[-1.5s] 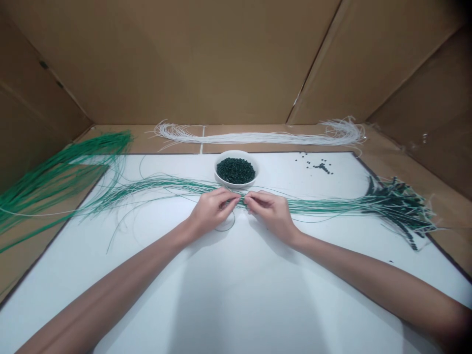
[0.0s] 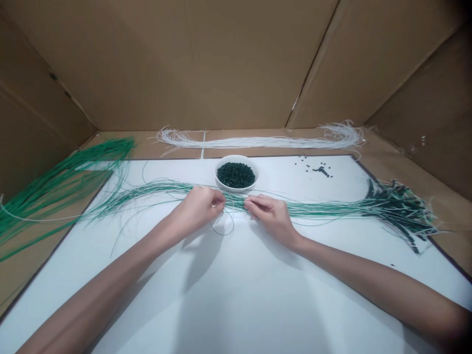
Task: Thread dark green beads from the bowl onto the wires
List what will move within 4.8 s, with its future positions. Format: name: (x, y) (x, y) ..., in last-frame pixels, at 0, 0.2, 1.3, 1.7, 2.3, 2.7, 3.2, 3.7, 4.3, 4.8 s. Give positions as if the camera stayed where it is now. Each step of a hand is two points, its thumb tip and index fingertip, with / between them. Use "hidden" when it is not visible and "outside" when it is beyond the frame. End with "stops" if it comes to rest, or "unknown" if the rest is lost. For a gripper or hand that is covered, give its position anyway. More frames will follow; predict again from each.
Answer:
thin green wire with white tip and beads: (227, 218) (233, 228) (234, 231) stops
left hand: (222, 204)/(229, 205) (234, 209)/(243, 202) (234, 204)/(236, 205) (235, 205)/(237, 206) (236, 209)/(238, 209) (236, 210)/(240, 209) (236, 208)/(240, 208) (237, 209)/(240, 209) (238, 210)/(243, 205) (239, 211)/(241, 210)
right hand: (249, 203)/(246, 210) (249, 205)/(244, 212) (248, 204)/(243, 195) (247, 205)/(243, 196) (248, 207)/(241, 198) (247, 210)/(237, 202) (248, 209)/(244, 202) (247, 210)/(243, 203) (248, 210)/(240, 203) (248, 211)/(239, 206)

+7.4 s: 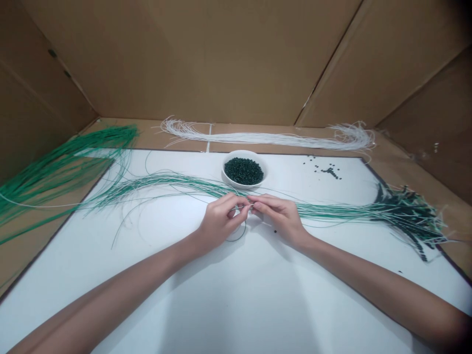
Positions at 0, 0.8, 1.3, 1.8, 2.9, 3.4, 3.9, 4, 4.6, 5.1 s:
left hand: (247, 208)/(249, 209) (246, 207)/(249, 207) (247, 210)/(249, 209) (246, 208)/(248, 199) (246, 211)/(248, 206) (241, 203)/(243, 204) (241, 202)/(242, 202) (242, 203)/(243, 203) (243, 205)/(244, 207) (245, 207)/(246, 207)
right hand: (256, 205)/(248, 198) (256, 207)/(253, 197) (256, 207)/(253, 200) (256, 207)/(251, 198) (255, 206)/(252, 209) (257, 204)/(253, 191) (256, 204)/(255, 198) (257, 204)/(258, 197) (257, 205)/(259, 201) (253, 208)/(254, 204)

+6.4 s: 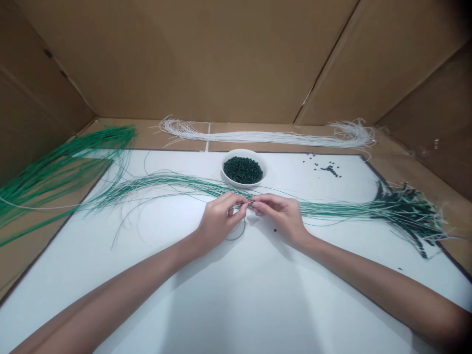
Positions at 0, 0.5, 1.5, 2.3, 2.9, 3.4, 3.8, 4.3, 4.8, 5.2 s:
dark green bead: (275, 230) (275, 230) (275, 230) (275, 230) (267, 219) (257, 200) (259, 198) (259, 198) (259, 198) (257, 202)
right hand: (255, 205)/(252, 201) (254, 205)/(254, 202) (254, 206)/(251, 206) (257, 202)/(254, 205) (270, 219)/(269, 226) (261, 203)/(257, 198) (262, 200)/(260, 196) (262, 201)/(260, 198) (263, 200)/(260, 197) (261, 203)/(256, 201)

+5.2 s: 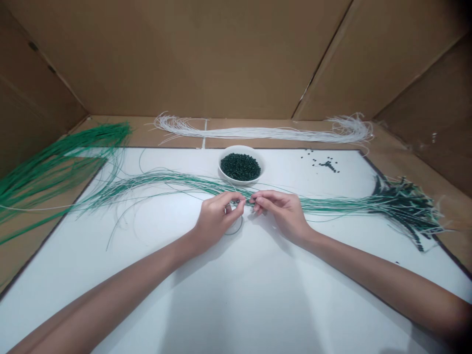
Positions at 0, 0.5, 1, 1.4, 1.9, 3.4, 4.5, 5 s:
thin green wire with white tip and beads: (239, 225) (239, 226) (240, 226) (239, 226) (240, 227) (241, 226) (200, 166) (195, 167)
left hand: (243, 203)/(244, 204) (245, 206)/(246, 206) (246, 208)/(248, 208) (246, 208)/(249, 205) (247, 209)/(248, 207) (245, 208)/(247, 206) (199, 184)/(198, 166) (164, 173)/(168, 173)
right hand: (258, 200)/(253, 198) (256, 204)/(251, 200) (253, 206)/(251, 202) (256, 207)/(251, 207) (259, 208)/(256, 210) (256, 205)/(250, 202) (296, 156)/(284, 165) (283, 165)/(273, 170)

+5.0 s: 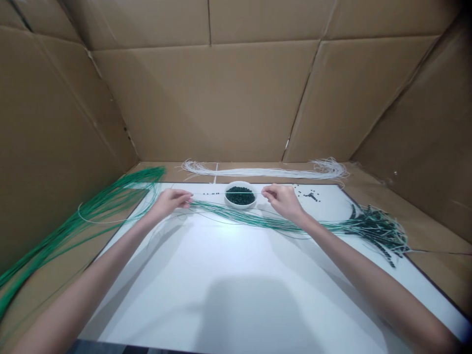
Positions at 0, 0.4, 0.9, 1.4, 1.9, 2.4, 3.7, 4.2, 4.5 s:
thin green wire with white tip and beads: (210, 194) (207, 190) (208, 213) (205, 213) (200, 211) stops
dark green bead: hidden hidden hidden hidden hidden hidden hidden (233, 228) (229, 242)
left hand: (193, 196)/(193, 198) (172, 181)/(164, 184) (188, 200)/(190, 199) (238, 217)/(241, 218) (235, 217)/(236, 220) (230, 212)/(231, 214) (230, 212)/(231, 214) (234, 217)/(236, 219) (234, 217)/(237, 221)
right hand: (267, 193)/(261, 197) (261, 202)/(255, 205) (255, 210)/(250, 214) (247, 216)/(243, 219) (242, 198)/(237, 199) (238, 201)/(235, 203) (244, 209)/(241, 206) (247, 216)/(244, 214) (243, 225)/(239, 226)

